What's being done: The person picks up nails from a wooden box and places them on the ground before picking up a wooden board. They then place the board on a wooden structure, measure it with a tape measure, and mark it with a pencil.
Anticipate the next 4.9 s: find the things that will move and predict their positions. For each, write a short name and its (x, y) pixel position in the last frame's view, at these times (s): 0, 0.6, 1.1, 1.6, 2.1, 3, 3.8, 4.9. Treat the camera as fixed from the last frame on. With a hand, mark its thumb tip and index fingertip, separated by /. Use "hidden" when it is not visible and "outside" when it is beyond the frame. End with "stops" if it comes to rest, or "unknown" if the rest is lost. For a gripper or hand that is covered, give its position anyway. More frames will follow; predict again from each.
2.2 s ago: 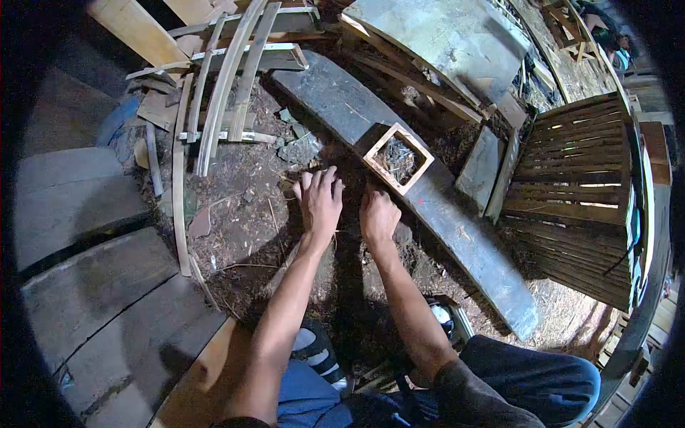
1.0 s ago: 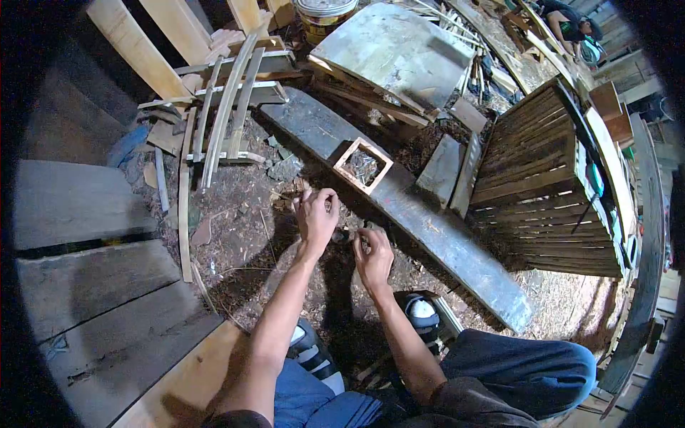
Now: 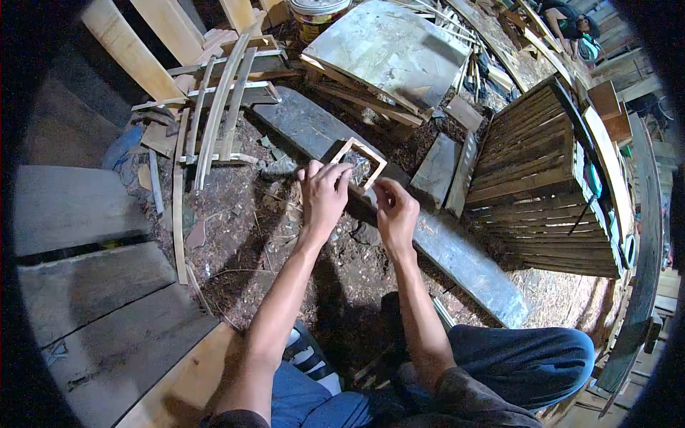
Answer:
left hand: (350, 173)/(349, 168) (289, 181)/(282, 167) (296, 190)/(299, 182) (296, 183)/(294, 175) (294, 183)/(290, 175) (339, 178)/(337, 174) (249, 180)/(246, 161) (247, 184)/(246, 162)
right hand: (376, 190)/(378, 183) (309, 200)/(309, 188) (311, 184)/(317, 179) (313, 200)/(312, 194) (333, 221)/(328, 213) (360, 187)/(362, 176) (281, 153)/(280, 141) (277, 157)/(275, 145)

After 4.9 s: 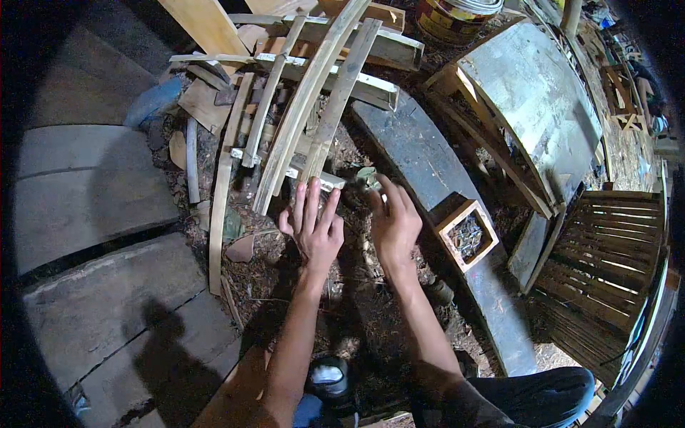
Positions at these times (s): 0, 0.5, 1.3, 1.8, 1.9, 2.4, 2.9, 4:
left hand: (327, 212)/(335, 188) (327, 211)/(338, 189) (326, 213)/(336, 190) (328, 214)/(336, 187) (330, 216)/(335, 187) (417, 260)/(432, 251) (514, 248)/(527, 237) (432, 250)/(440, 231)
right hand: (380, 195)/(381, 179) (371, 186)/(368, 175) (360, 180)/(358, 172) (361, 186)/(356, 175) (369, 199)/(361, 187) (450, 280)/(454, 266) (528, 280)/(530, 271) (493, 257)/(493, 252)

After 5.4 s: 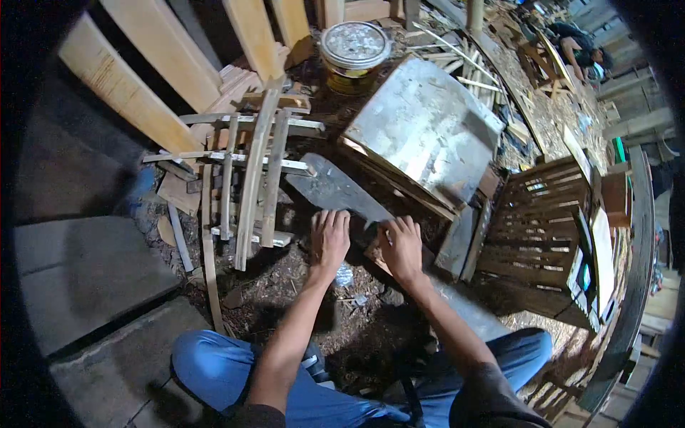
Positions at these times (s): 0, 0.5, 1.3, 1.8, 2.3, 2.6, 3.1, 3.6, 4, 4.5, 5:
left hand: (345, 219)/(344, 215) (388, 257)/(387, 249) (338, 202)/(338, 195) (352, 222)/(352, 215) (360, 221)/(357, 213) (337, 185)/(333, 168) (345, 202)/(343, 190) (343, 198)/(342, 197) (390, 251)/(389, 246) (340, 302)/(338, 290) (349, 308)/(349, 296)
right hand: (383, 232)/(383, 227) (405, 267)/(406, 256) (361, 198)/(360, 195) (377, 206)/(380, 201) (398, 260)/(406, 241) (391, 263)/(399, 239) (395, 256)/(398, 242) (409, 276)/(408, 261) (419, 284)/(420, 269) (375, 310)/(374, 300) (376, 303)/(376, 295)

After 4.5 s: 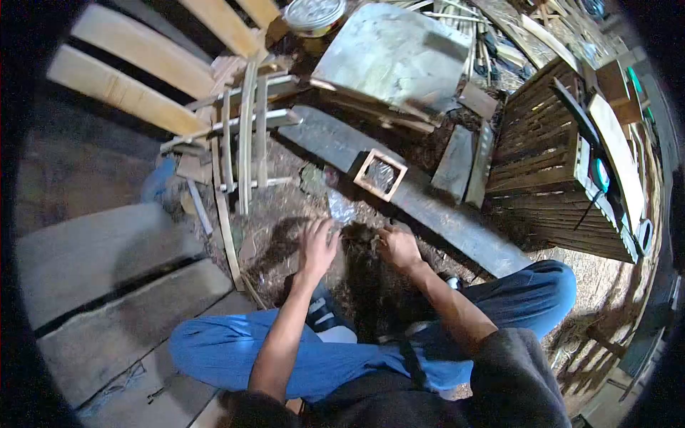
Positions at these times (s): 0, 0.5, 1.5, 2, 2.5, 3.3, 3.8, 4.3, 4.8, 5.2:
flat translucent shard: (339, 207) (339, 207) (339, 207) (339, 207) (333, 203) (292, 193) (289, 200) stops
left hand: (336, 232)/(332, 220) (350, 241)/(349, 229) (339, 223)/(335, 213) (334, 219)/(328, 208) (345, 226)/(336, 211) (293, 208)/(285, 195) (326, 216)/(317, 200) (325, 216)/(317, 201) (327, 217)/(321, 202) (332, 216)/(326, 201)
right hand: (377, 242)/(376, 232) (382, 238)/(380, 230) (382, 264)/(390, 256) (375, 240)/(373, 234) (396, 187)/(394, 178) (372, 233)/(364, 220) (365, 228)/(362, 214) (353, 232)/(345, 219) (357, 252)/(353, 242) (367, 236)/(367, 229)

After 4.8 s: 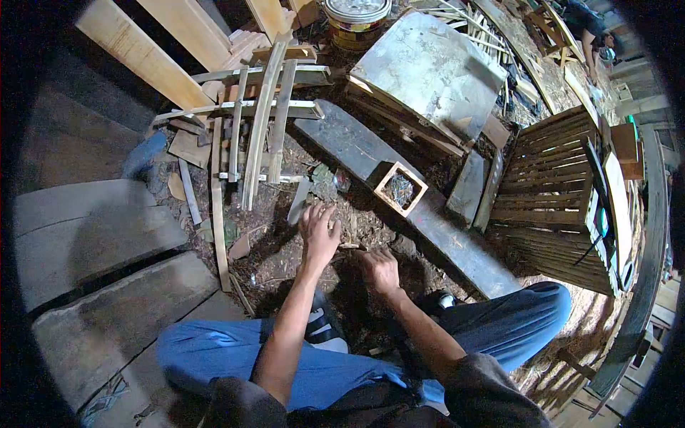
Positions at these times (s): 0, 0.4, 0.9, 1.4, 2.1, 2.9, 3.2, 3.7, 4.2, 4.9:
small square wooden box of nails: (400, 188) (400, 188) (400, 188) (400, 188) (400, 188) (400, 188) (399, 187) (431, 179) (669, 198) hidden
left hand: (337, 224)/(332, 207) (342, 224)/(338, 207) (341, 222)/(335, 205) (338, 222)/(333, 205) (334, 219)/(327, 204) (361, 217)/(359, 197) (386, 208)/(381, 184) (421, 175)/(417, 165) unknown
right hand: (363, 263)/(359, 253) (374, 248)/(374, 241) (356, 263)/(352, 243) (358, 221)/(354, 201) (353, 211)/(357, 203) (398, 225)/(399, 217) (394, 209)/(420, 172) (423, 208)/(455, 165) unknown

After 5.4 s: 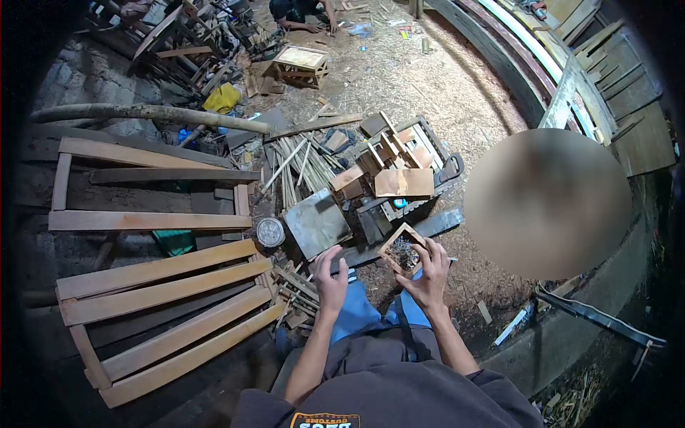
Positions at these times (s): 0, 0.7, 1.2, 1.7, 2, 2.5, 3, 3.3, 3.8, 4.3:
small square wooden box of nails: (406, 251) (362, 250) (378, 228) (406, 213) (412, 216) (402, 211) (400, 204) (403, 199) (410, 209) (407, 214)
left hand: (341, 260)/(336, 248) (284, 270)/(284, 261) (306, 241)/(308, 233) (335, 201)/(338, 192) (347, 199)/(352, 190) (378, 191)/(388, 185) (382, 192)/(396, 186) (381, 192)/(391, 182) (387, 198)/(399, 186) (387, 198)/(403, 182)
right hand: (400, 276)/(414, 245) (338, 278)/(359, 252) (358, 248)/(383, 224) (390, 229)/(418, 203) (399, 227)/(428, 206) (395, 216)/(415, 207) (394, 206)/(410, 200) (394, 201)/(410, 194) (399, 211)/(415, 206) (395, 214)/(411, 210)

